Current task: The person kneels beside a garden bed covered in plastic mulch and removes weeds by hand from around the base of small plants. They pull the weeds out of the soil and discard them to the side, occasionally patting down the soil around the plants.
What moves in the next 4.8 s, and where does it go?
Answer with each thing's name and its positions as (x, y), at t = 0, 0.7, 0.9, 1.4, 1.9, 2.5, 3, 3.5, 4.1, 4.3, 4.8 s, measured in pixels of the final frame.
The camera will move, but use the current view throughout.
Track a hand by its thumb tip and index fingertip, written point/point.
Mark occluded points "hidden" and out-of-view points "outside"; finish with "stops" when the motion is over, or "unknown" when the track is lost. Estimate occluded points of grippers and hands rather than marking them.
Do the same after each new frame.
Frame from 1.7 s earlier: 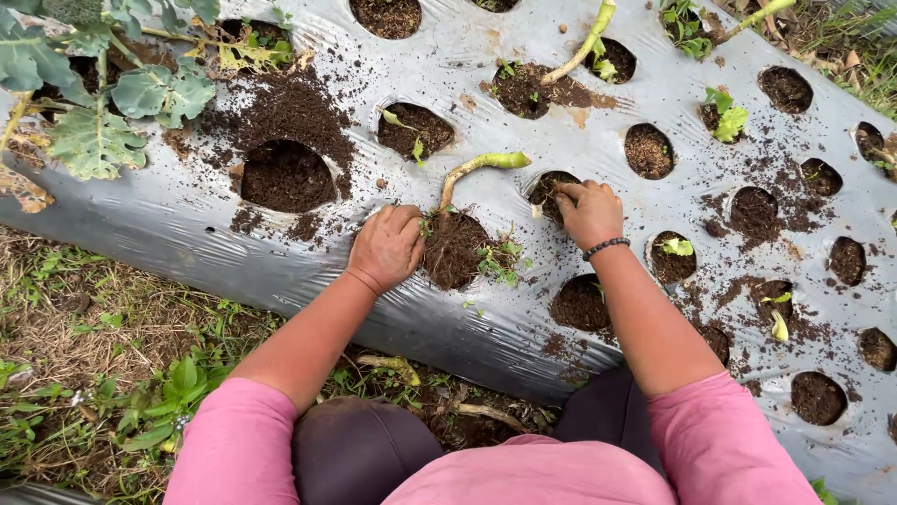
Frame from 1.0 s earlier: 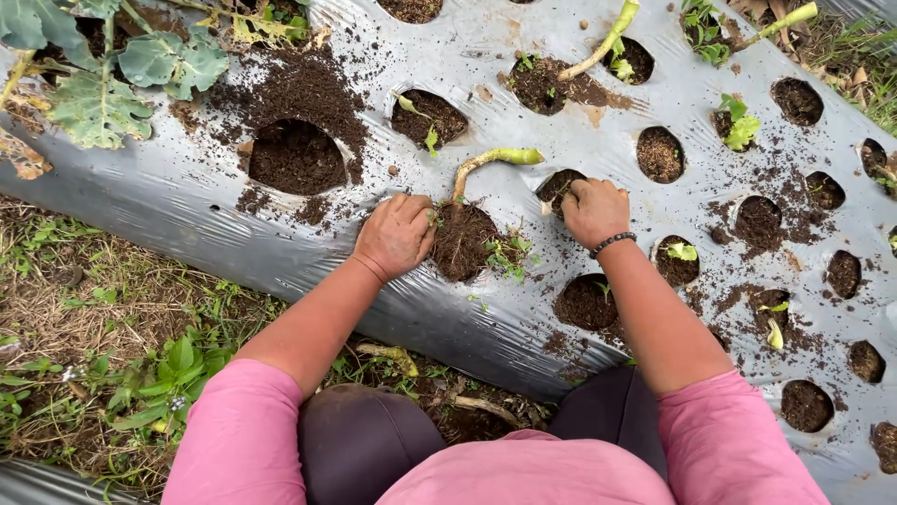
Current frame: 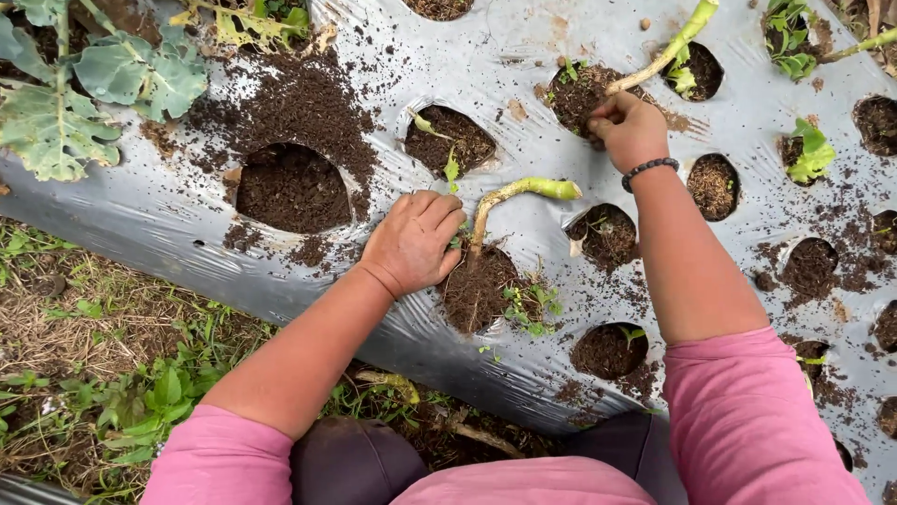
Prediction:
pale green cut stalk with root ball: (652, 69) (652, 69) (652, 69) (652, 69) (652, 69) (652, 69) (652, 69) (652, 69) (696, 117) (713, 185) (652, 164)
right hand: (590, 125)/(594, 119) (610, 69)/(618, 67) (578, 70)/(595, 51) (592, 64)/(600, 65) (570, 88)/(574, 79) (667, 97)/(678, 100) (621, 98)/(633, 93) outside (599, 133)/(619, 115) (621, 149)/(645, 148) (616, 132)/(634, 141)

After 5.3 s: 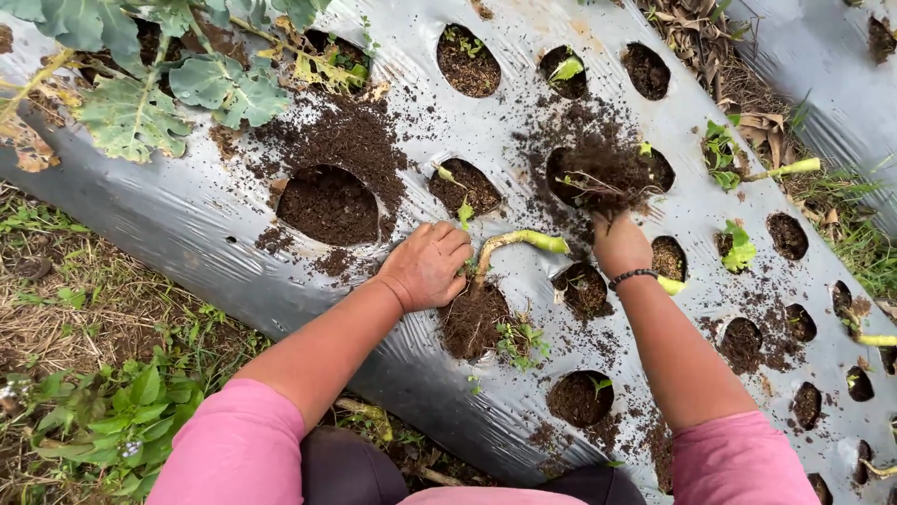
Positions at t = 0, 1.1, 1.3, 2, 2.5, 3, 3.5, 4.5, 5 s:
curved cut stalk with root ball: (493, 244) (493, 244) (493, 244) (493, 244) (493, 244) (493, 244) (497, 253) (515, 259) (363, 222)
pale green cut stalk with root ball: (626, 245) (605, 239) (605, 239) (603, 215) (610, 221) (630, 254) stops
left hand: (462, 274)/(467, 254) (462, 277)/(467, 256) (461, 278)/(465, 258) (463, 278)/(465, 258) (461, 277)/(465, 258) (464, 276)/(466, 257) (508, 330)/(475, 284) (489, 337)/(486, 299) (341, 359)/(323, 314)
right hand: (598, 217)/(612, 236) (573, 163)/(579, 155) (597, 204)/(600, 197) (590, 218)/(599, 195) (597, 225)/(601, 205) (548, 165)/(552, 163) (483, 377)/(503, 324) (511, 349)/(542, 318) (356, 342)/(360, 297)

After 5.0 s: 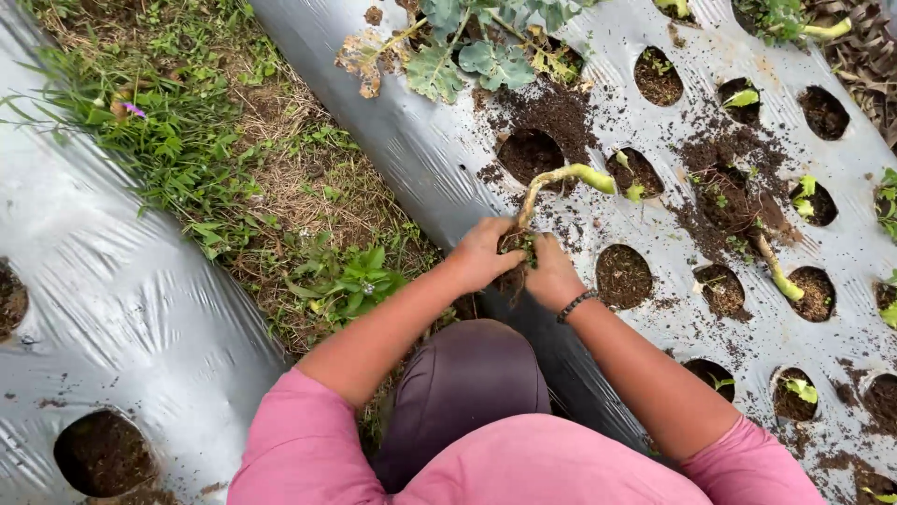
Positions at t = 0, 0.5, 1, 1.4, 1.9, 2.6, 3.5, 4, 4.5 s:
curved cut stalk with root ball: (538, 184) (341, 207) stops
pale green cut stalk with root ball: (771, 260) (771, 260) (762, 256) (725, 246) (703, 290) (703, 290) (718, 221) (668, 209) (689, 202)
left hand: (524, 258)/(513, 227) (441, 221)/(428, 186) (593, 193)/(593, 164) (606, 167)/(606, 145) (604, 157)/(609, 140) (600, 155)/(610, 139) (599, 165)/(606, 149) (620, 237)/(637, 211) (648, 226)/(644, 229)
right hand: (521, 263)/(530, 232) (586, 240)/(577, 228) (713, 228)/(767, 212) (707, 242)/(726, 226) (713, 180)/(718, 178) (751, 231)/(759, 239) (668, 271)/(618, 249) (622, 242)/(639, 228) (661, 236)/(689, 238)

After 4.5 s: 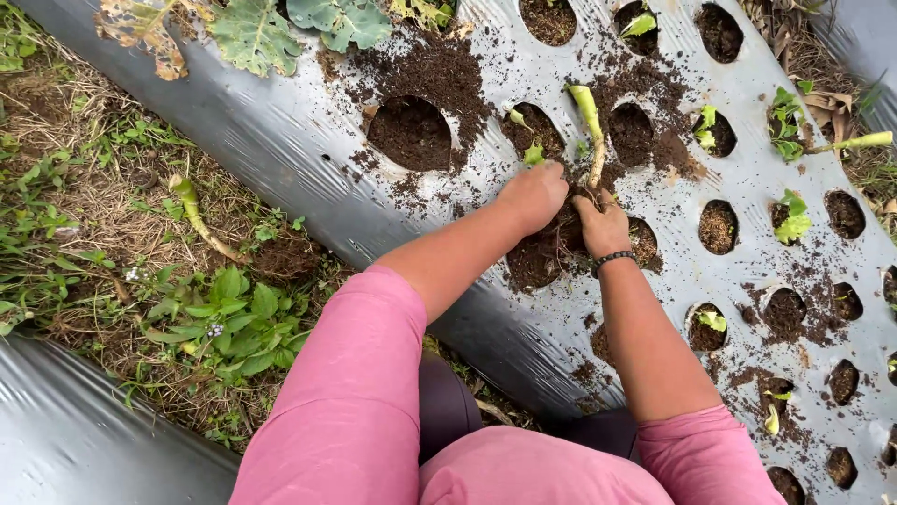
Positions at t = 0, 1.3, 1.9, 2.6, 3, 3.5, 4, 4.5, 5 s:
pale green cut stalk with root ball: (598, 154) (228, 234) (228, 234) hidden hidden hidden hidden hidden hidden
left hand: (560, 189)/(556, 191) (443, 217)/(448, 199) (510, 59)/(500, 10) (490, 63)/(501, 9) (486, 65)/(502, 7) (493, 56)/(507, 2) (492, 62)/(507, 6) (482, 79)/(494, 29) (490, 65)/(494, 10)
right hand: (574, 198)/(603, 192) (507, 191)/(513, 184) (578, 127)/(604, 103) (573, 135)/(598, 112) (567, 149)/(592, 121) (571, 143)/(597, 118) (573, 143)/(599, 117) (573, 148)/(595, 126) (594, 106)/(613, 85)

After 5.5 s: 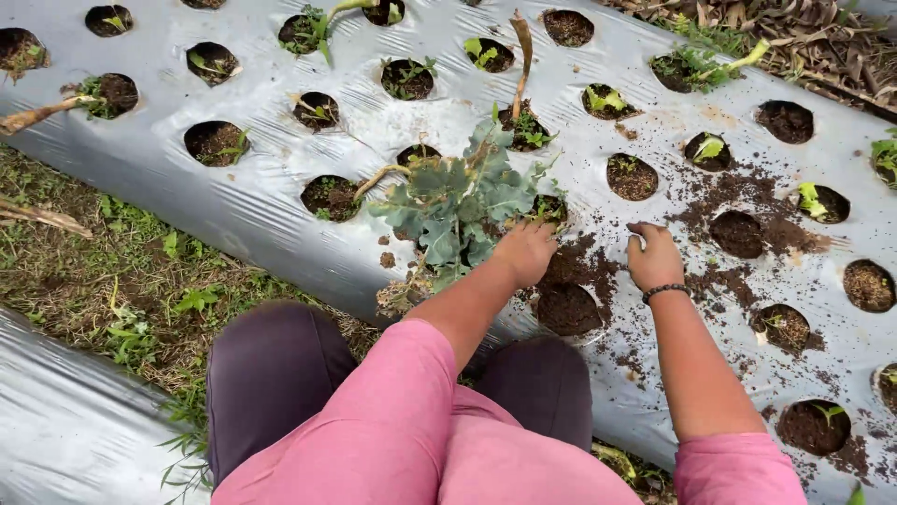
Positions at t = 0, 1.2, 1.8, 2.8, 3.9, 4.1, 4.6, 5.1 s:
leafy broccoli plant: (460, 199) (451, 203) (435, 295) (449, 310) (217, 211) (182, 262) stops
left hand: (549, 254)/(552, 249) (379, 197)/(386, 180) (342, 209)/(342, 200) (337, 210)/(341, 197) (197, 328)/(190, 325) (180, 341)/(150, 339) (374, 209)/(359, 204) (354, 209)/(350, 220)
right hand: (627, 239)/(626, 229) (447, 131)/(448, 102) (374, 209)/(378, 202) (380, 200)/(380, 193) (166, 295)/(128, 277) (297, 232)/(291, 230) (358, 217)/(378, 195) (361, 187)/(372, 184)

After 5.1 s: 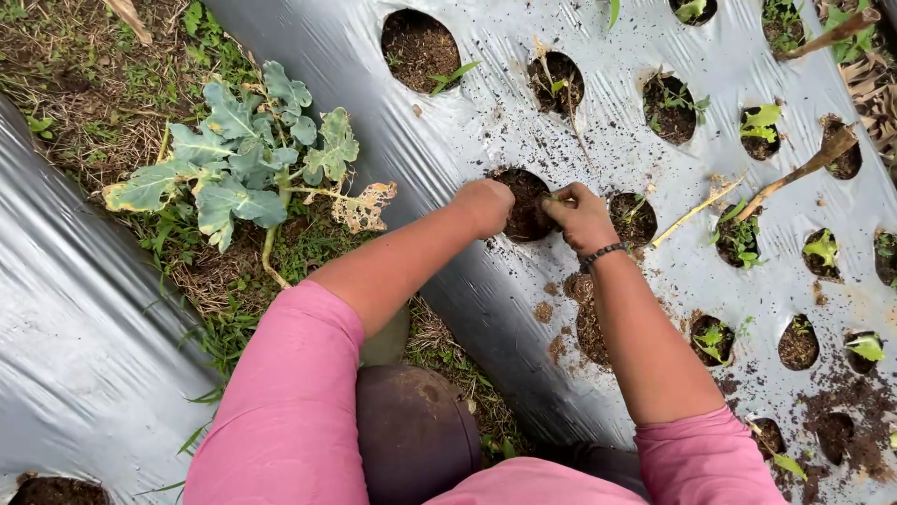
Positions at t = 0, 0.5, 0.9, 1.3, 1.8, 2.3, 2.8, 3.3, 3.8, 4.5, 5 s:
small handful of weeds: hidden hidden hidden hidden hidden hidden hidden (577, 314) (577, 314) (582, 310) (522, 270)
left hand: (504, 210)/(492, 219) (493, 173)/(491, 164) (478, 178)/(480, 171) (481, 181)/(482, 175) (494, 185)/(492, 189) (503, 190)/(507, 188) (508, 203)/(516, 199) (590, 300)/(591, 300) (595, 302)/(592, 304) (594, 300)/(617, 298) (509, 279)/(512, 259)
right hand: (546, 205)/(552, 203) (527, 195)/(538, 188) (493, 195)/(513, 169) (519, 205)/(525, 198) (520, 189)/(523, 177) (526, 236)/(531, 217) (527, 211)/(531, 200) (618, 336)/(623, 323) (621, 321)/(623, 303) (596, 325)/(599, 314) (540, 294)/(544, 257)

